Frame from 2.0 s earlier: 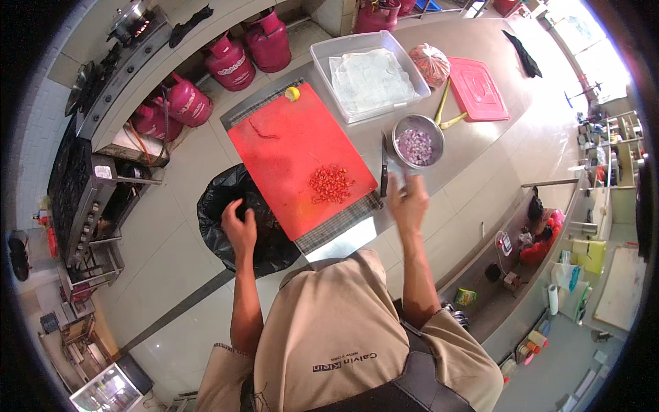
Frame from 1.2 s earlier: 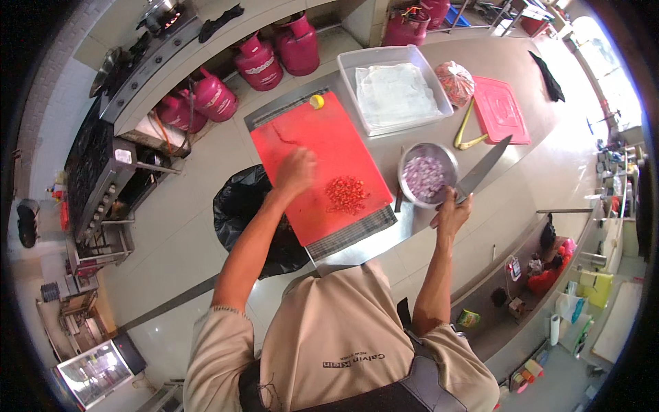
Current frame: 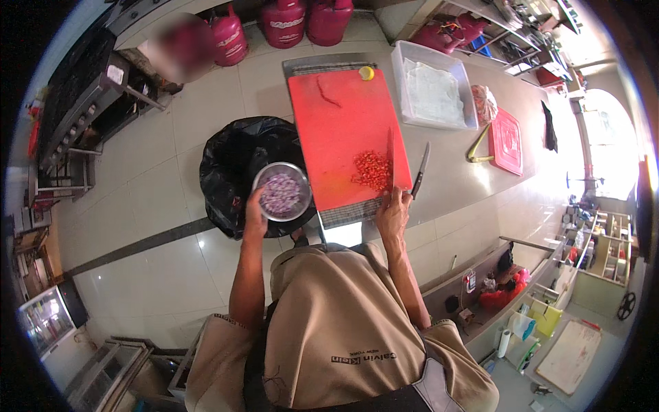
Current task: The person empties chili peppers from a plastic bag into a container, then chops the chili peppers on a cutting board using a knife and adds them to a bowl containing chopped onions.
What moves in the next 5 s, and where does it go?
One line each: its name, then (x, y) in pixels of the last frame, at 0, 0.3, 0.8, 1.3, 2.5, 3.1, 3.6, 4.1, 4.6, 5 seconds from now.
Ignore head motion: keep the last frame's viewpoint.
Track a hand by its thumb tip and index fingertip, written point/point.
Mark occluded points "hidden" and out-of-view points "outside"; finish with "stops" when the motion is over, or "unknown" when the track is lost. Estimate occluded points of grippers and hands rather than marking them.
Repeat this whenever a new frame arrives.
steel bowl with chopped onions: (282, 192) (296, 190) (300, 187) (299, 189) (302, 193) (304, 207) (300, 202) (267, 198) (285, 225) (293, 224)
large steel chef's knife: (391, 165) (372, 162) (339, 161) (361, 165) (300, 177) (359, 181) (306, 190) (355, 154) (342, 159) (364, 172)
pile of chopped red chili: (372, 170) (360, 168) (340, 170) (339, 180) (314, 188) (319, 196) (299, 201) (267, 195) (284, 223) (291, 220)
left hand: (259, 187)/(267, 183) (281, 178)/(289, 175) (290, 169)/(301, 169) (285, 182)/(295, 175) (289, 175)/(301, 171) (292, 193)/(302, 187) (282, 189)/(293, 185) (240, 198)/(250, 187) (258, 225)/(264, 216) (270, 218)/(277, 211)
right hand: (387, 194)/(394, 186) (372, 191)/(379, 176) (365, 181)/(363, 171) (375, 185)/(374, 172) (342, 193)/(334, 180) (364, 223)/(369, 202) (322, 223)/(323, 206) (372, 187)/(374, 178) (364, 184)/(363, 178) (324, 224)/(321, 220)

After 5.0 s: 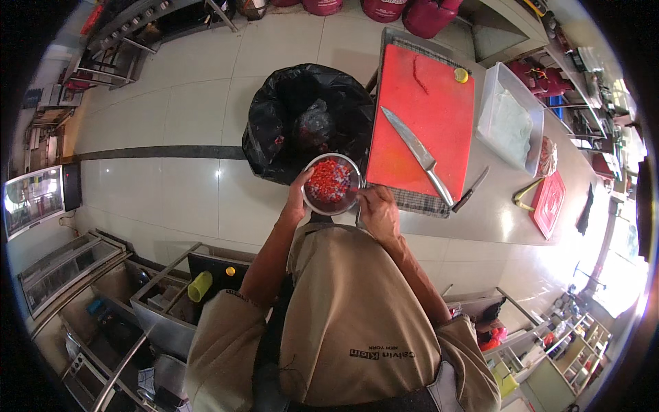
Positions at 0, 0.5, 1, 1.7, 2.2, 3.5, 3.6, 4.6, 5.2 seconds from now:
steel bowl with chopped onions: (332, 184) (371, 181) (500, 210) stops
clear plastic chili bag: (548, 157) (548, 157) (548, 157) (540, 154) (561, 175) (455, 159) (460, 160) (514, 142) (512, 143)
pile of chopped red chili: (329, 180) (364, 173) (486, 204) stops
left hand: (310, 169)/(318, 166) (331, 151)/(348, 149) (293, 125)/(289, 115) (368, 106)/(360, 91) (503, 136)/(501, 118) (441, 157)/(446, 142) (444, 153)/(450, 140) (500, 108)/(497, 103) (495, 101)/(488, 98)
right hand: (364, 197)/(362, 192) (393, 192)/(390, 181) (494, 222)/(492, 215) (540, 149)/(540, 148) (556, 174)/(560, 165) (465, 155)/(464, 149) (466, 153)/(465, 149) (526, 137)/(526, 140) (534, 143)/(530, 153)

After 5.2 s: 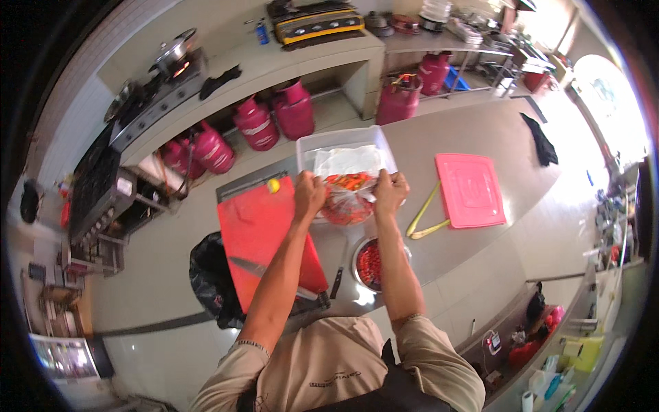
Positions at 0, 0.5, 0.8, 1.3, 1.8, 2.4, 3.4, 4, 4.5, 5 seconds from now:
clear plastic chili bag: (348, 199) (350, 203) (350, 202) (355, 180) (351, 179) (350, 177) (353, 179) stops
left hand: (316, 177)/(312, 178) (342, 185)/(332, 185) (348, 226)/(342, 185) (356, 185)/(339, 167) (353, 178)/(337, 170) (355, 179)/(326, 166) (355, 179)/(336, 158) (347, 181)/(346, 162) (336, 164)/(333, 154) (341, 166)/(341, 162)
right hand: (383, 171)/(384, 184) (368, 192)/(363, 185) (363, 215)/(360, 190) (368, 174)/(368, 173) (365, 165)/(366, 172) (362, 167)/(380, 170) (374, 179)/(376, 177) (370, 169)/(370, 166) (366, 185)/(363, 169) (371, 176)/(367, 163)

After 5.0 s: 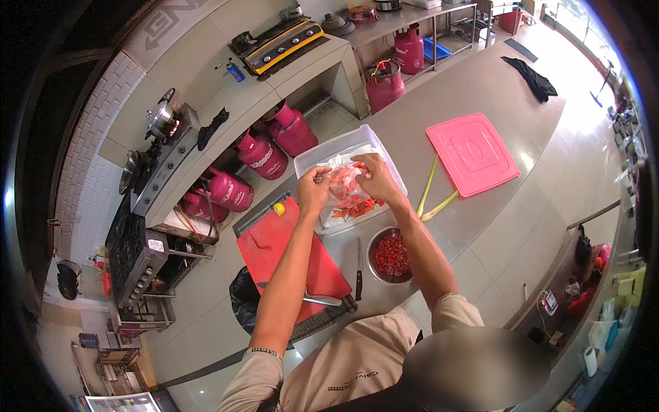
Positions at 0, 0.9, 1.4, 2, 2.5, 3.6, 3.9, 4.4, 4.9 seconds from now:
large steel chef's knife: (307, 298) (307, 298) (307, 298) (307, 298) (307, 298) (298, 297) (308, 275) (277, 313) (283, 282)
clear plastic chili bag: (345, 181) (354, 148) (250, 257) (255, 299) (277, 301) stops
handful of whole chili peppers: hidden hidden hidden hidden (357, 155) (289, 254) stops
small red chili pepper: hidden hidden hidden hidden hidden (281, 279) (285, 277) (241, 323) (258, 323)
left hand: (330, 173)/(329, 169) (301, 200)/(302, 196) (232, 269)/(229, 261) (238, 315)/(229, 305) (254, 316)/(249, 311) (254, 308)/(249, 303) (286, 279)/(286, 272) (244, 325)/(241, 324) (262, 327)/(260, 325)
right hand: (361, 173)/(353, 162) (353, 138)/(351, 134) (321, 197)/(320, 191) (363, 169)/(362, 151) (351, 160)/(351, 152) (314, 306)/(314, 295) (326, 296)/(330, 291) (292, 330)/(291, 322) (298, 300)/(300, 292)

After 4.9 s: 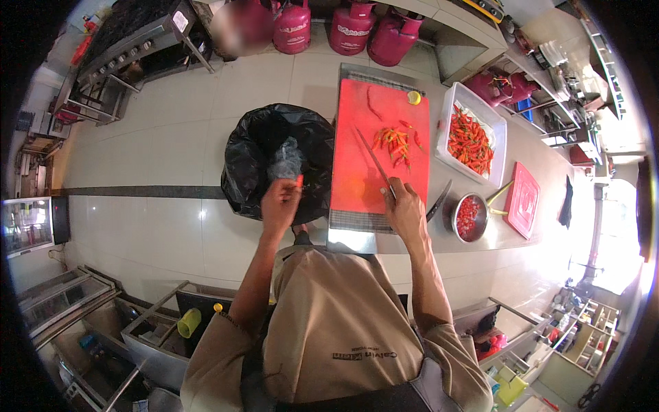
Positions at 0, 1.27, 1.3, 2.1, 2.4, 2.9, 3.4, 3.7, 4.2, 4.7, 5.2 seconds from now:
large steel chef's knife: (375, 161) (369, 193) (368, 190) (366, 190) (366, 188) (360, 187) (377, 188) (371, 195) (382, 200) (372, 185) (371, 190)
small red chili pepper: (300, 181) (370, 199) (370, 198) (369, 195) (368, 194) (366, 194) hidden hidden hidden hidden hidden
small red chili pepper: hidden (371, 142) (371, 142) (371, 142) (371, 142) (371, 142) (371, 142) (375, 139) (368, 146) (370, 197) (371, 195)
left hand: (299, 188)/(295, 184) (361, 207)/(365, 199) (361, 206)/(365, 199) (360, 205)/(363, 198) (356, 207)/(357, 200) (359, 204)/(359, 196) (355, 151)/(362, 145) (371, 144)/(374, 142) (362, 146)/(365, 142) (363, 207)/(364, 200) (363, 206)/(365, 199)
right hand: (384, 191)/(389, 184) (376, 229)/(380, 223) (375, 229)/(379, 222) (374, 226)/(379, 222) (378, 223)/(383, 216) (366, 223)/(373, 213) (389, 219)/(392, 212) (384, 228)/(389, 223) (389, 230)/(393, 232) (380, 219)/(386, 215) (381, 225)/(386, 220)

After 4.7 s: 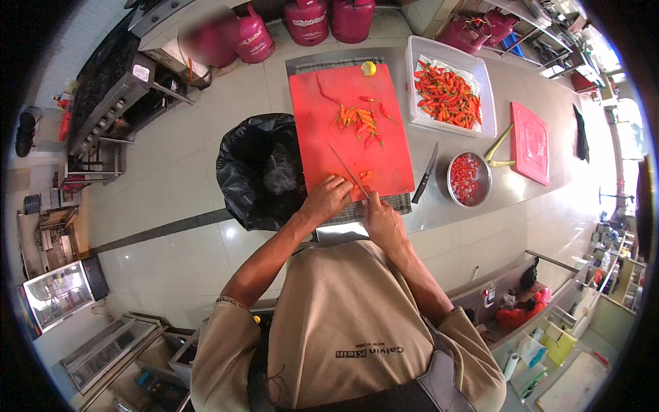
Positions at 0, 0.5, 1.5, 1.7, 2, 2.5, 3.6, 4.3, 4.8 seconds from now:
large steel chef's knife: (350, 172) (351, 177) (344, 176) (345, 180) (348, 173) (344, 185) (350, 177) (347, 178) (343, 174)
small orange-red chili pepper: hidden hidden hidden (341, 114) (341, 114) (341, 110) (350, 183) stops
left hand: (348, 197)/(347, 190) (348, 195)/(349, 188) (347, 198)/(344, 192) (347, 198)/(343, 194) (329, 189)/(329, 185) (336, 124)/(341, 119) (345, 196)/(343, 189) stops

